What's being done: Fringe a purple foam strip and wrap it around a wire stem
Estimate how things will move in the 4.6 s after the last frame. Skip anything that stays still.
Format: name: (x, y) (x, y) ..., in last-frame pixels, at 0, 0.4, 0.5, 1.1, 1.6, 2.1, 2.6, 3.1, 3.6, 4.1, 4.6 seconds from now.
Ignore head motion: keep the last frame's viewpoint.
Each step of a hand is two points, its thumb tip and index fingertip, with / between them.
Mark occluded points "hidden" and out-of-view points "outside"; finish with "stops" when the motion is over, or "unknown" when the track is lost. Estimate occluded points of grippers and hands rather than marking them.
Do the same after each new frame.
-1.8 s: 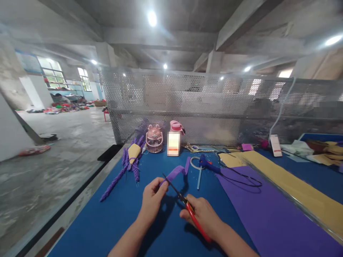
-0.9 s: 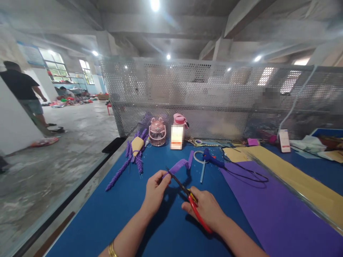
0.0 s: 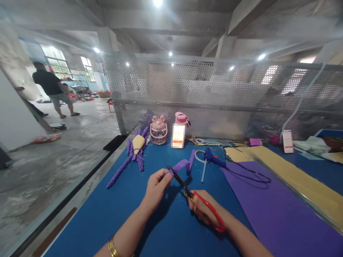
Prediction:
right hand: (195, 193)/(192, 208) (190, 200)/(192, 208) (191, 199)/(193, 209) (190, 197)/(192, 208) (184, 206)/(195, 203) (183, 207)/(192, 201) (183, 202)/(192, 202) (182, 199)/(192, 205) (183, 200)/(192, 204) (183, 208)/(192, 200) (182, 199)/(192, 203)

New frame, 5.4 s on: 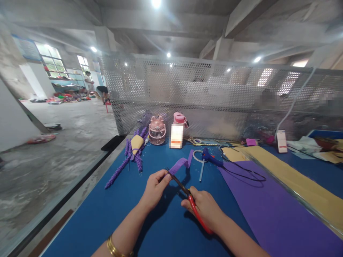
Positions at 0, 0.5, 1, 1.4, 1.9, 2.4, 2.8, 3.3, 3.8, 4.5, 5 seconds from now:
right hand: (182, 200)/(190, 202) (181, 199)/(190, 201) (181, 204)/(190, 198) (180, 204)/(190, 199) (180, 200)/(190, 200) (181, 201)/(190, 202) (181, 199)/(190, 203) (189, 199)/(197, 206) (188, 203)/(196, 205) (186, 200)/(197, 205) (185, 202)/(196, 205)

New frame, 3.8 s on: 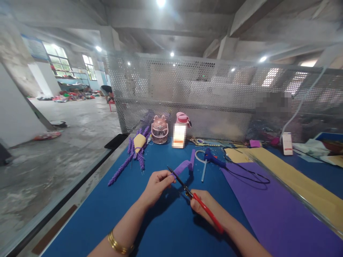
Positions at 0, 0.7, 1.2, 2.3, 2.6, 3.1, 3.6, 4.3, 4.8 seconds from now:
purple foam strip: (184, 166) (184, 166) (184, 165) (184, 163) (181, 159) (183, 161) stops

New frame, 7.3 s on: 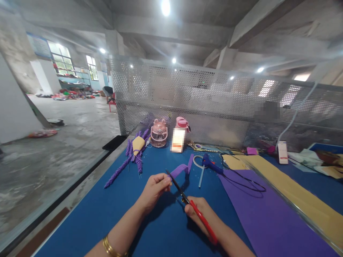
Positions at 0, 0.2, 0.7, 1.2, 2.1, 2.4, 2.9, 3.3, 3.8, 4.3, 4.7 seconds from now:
right hand: (185, 207)/(194, 214) (184, 206)/(194, 212) (185, 208)/(195, 212) (182, 209)/(193, 212) (181, 211)/(191, 209) (182, 209)/(189, 208) stops

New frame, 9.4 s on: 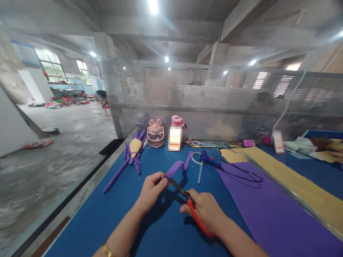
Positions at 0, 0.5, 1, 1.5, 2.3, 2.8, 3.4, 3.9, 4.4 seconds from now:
right hand: (180, 203)/(190, 204) (178, 215)/(189, 203) (179, 204)/(189, 204) (179, 204)/(189, 204) (179, 203)/(189, 205) (185, 202)/(195, 210) (182, 209)/(193, 211) (186, 205)/(194, 209) (185, 205)/(194, 209)

